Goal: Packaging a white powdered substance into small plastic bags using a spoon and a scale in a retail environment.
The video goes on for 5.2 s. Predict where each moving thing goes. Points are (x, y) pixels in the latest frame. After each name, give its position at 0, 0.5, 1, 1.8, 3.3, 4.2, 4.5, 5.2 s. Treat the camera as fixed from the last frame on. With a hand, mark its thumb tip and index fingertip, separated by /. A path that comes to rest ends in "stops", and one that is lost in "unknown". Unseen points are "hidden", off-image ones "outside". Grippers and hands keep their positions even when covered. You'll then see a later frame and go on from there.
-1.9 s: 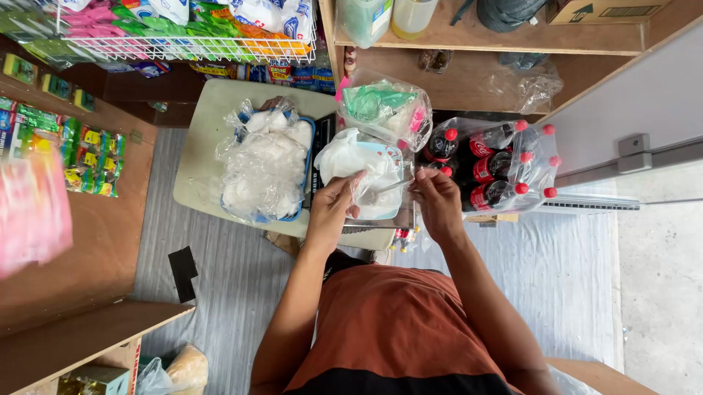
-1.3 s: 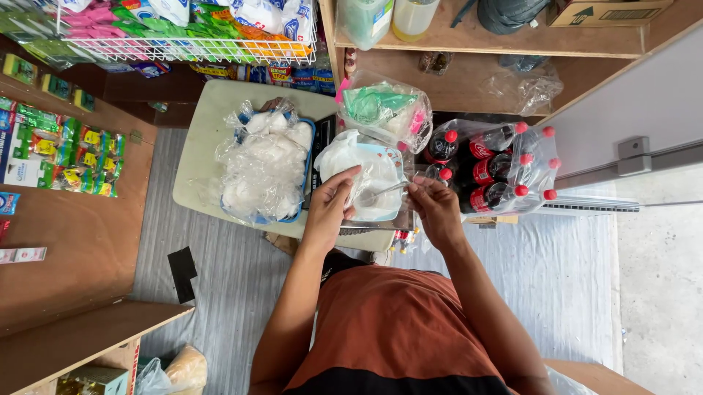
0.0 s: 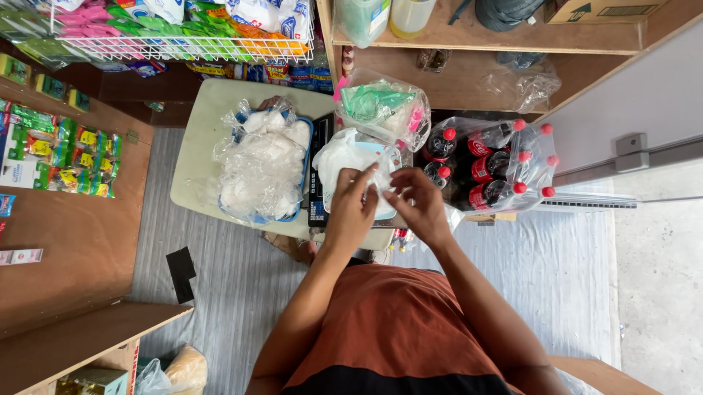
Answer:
small clear plastic bag: (381, 176) (381, 192) (369, 193) (376, 184) (364, 199) (332, 194) (345, 194) (349, 200)
left hand: (376, 192)/(378, 165) (374, 200)/(379, 190) (357, 196)/(350, 187) (361, 192)/(365, 173) (390, 212)/(363, 174) (357, 199)/(337, 179) (362, 199)/(345, 181) (360, 205)/(351, 189)
right hand: (385, 194)/(391, 179) (392, 189)/(397, 185) (387, 191)/(390, 184) (386, 190)/(389, 177) (379, 192)/(377, 180) (415, 178)/(424, 175) (398, 182)/(395, 180) (401, 185)/(393, 187)

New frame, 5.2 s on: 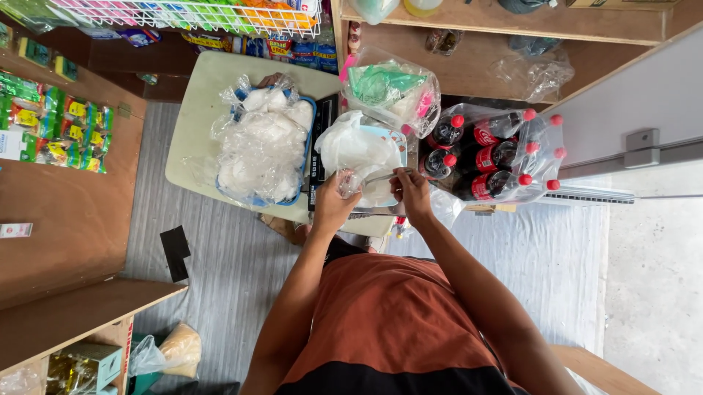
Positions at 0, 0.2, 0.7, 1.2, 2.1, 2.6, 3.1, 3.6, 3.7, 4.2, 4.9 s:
metal spoon: (379, 178) (389, 174) (416, 163) (372, 172) (386, 182) (382, 175) (388, 177) (390, 178) (390, 179) (399, 174) (415, 161)
right hand: (401, 170)/(394, 172) (417, 166)/(408, 169) (458, 153)/(449, 156) (393, 172)/(387, 165) (399, 178)/(403, 175) (390, 178)/(393, 173) (400, 177)/(397, 169) (408, 172)/(404, 171) (409, 170)/(404, 172) (429, 164)/(420, 168) (458, 147)/(443, 153)

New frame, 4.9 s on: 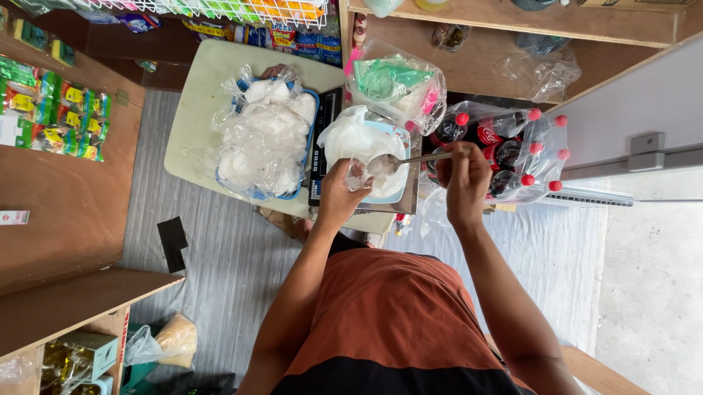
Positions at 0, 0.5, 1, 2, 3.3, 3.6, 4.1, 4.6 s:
metal spoon: (417, 159) (393, 164) (392, 170) (394, 170) (417, 159) (392, 178) (391, 168) (397, 172)
right hand: (461, 146)/(446, 152) (434, 162)/(425, 162) (411, 166)/(407, 165) (419, 160)/(408, 165) (457, 154)/(446, 157) (404, 174)/(406, 172) (405, 169)/(404, 167) (425, 163)/(416, 167)

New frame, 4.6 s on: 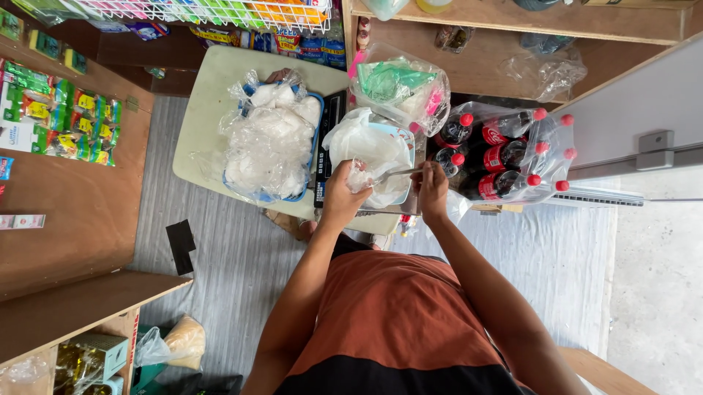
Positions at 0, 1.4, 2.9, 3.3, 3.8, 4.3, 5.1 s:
metal spoon: (400, 172) (421, 164) (427, 163) (387, 169) (414, 160) (387, 173) (404, 172)
small clear plastic bag: (359, 178) (356, 175) (358, 175) (362, 176) (355, 176) (341, 177) (343, 176)
left hand: (371, 185)/(362, 168) (370, 183)/(360, 165) (372, 183)/(361, 167) (378, 183)/(365, 167) (368, 182)/(360, 166) (356, 181)/(347, 167) (359, 181)/(347, 169)
right hand: (428, 163)/(418, 168) (459, 158)/(448, 162) (474, 150)/(460, 155) (411, 165)/(408, 164) (459, 153)/(448, 156) (402, 168)/(396, 167) (434, 159)/(424, 165)

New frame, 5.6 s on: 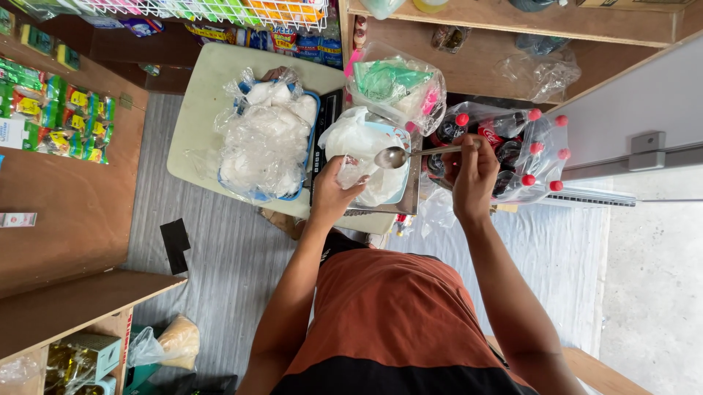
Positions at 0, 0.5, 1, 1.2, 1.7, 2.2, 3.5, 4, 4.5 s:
metal spoon: (421, 153) (375, 163) (393, 172) stops
small clear plastic bag: (353, 172) (349, 171) (344, 163) (339, 156) (362, 138) (376, 138) (357, 144) stops
left hand: (367, 181)/(355, 164) (364, 177)/(354, 161) (343, 151)/(350, 153) (337, 145)/(347, 142) (355, 127)/(373, 113) (381, 155)/(380, 135) (366, 141)/(358, 139) (344, 138)/(342, 137) (361, 144)/(354, 135)
right hand: (471, 138)/(456, 145) (410, 165)/(405, 165) (400, 170)/(409, 155) (415, 165)/(431, 154) (365, 150)/(364, 144) (378, 125)/(386, 121) (365, 143)/(363, 131) (377, 133)/(374, 131) (372, 137)/(370, 134)

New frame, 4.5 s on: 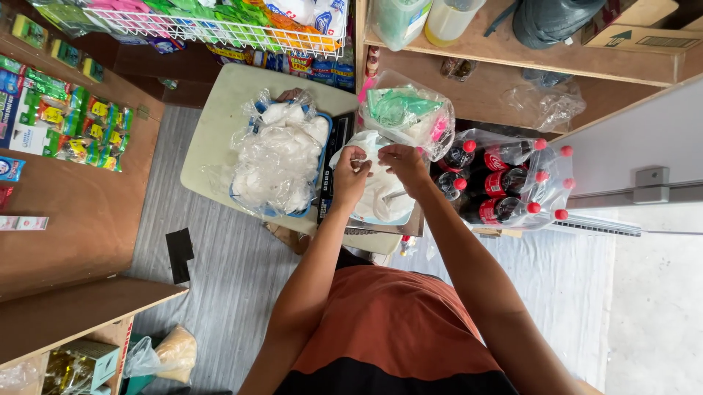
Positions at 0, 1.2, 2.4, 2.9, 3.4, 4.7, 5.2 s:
metal spoon: (395, 195) (408, 187) (400, 196) (394, 201) (391, 200) (415, 152) (394, 151)
left hand: (371, 162)/(365, 153) (391, 191)/(365, 181) (371, 185)/(371, 179) (369, 184)/(368, 179) (369, 187)/(367, 182) (382, 161)/(369, 144) (380, 166)/(374, 147)
right hand: (382, 156)/(379, 152) (423, 182)/(430, 183) (412, 195)/(413, 190) (414, 194)/(410, 198) (410, 192)/(406, 196) (448, 140)/(442, 148) (418, 137)/(412, 143)

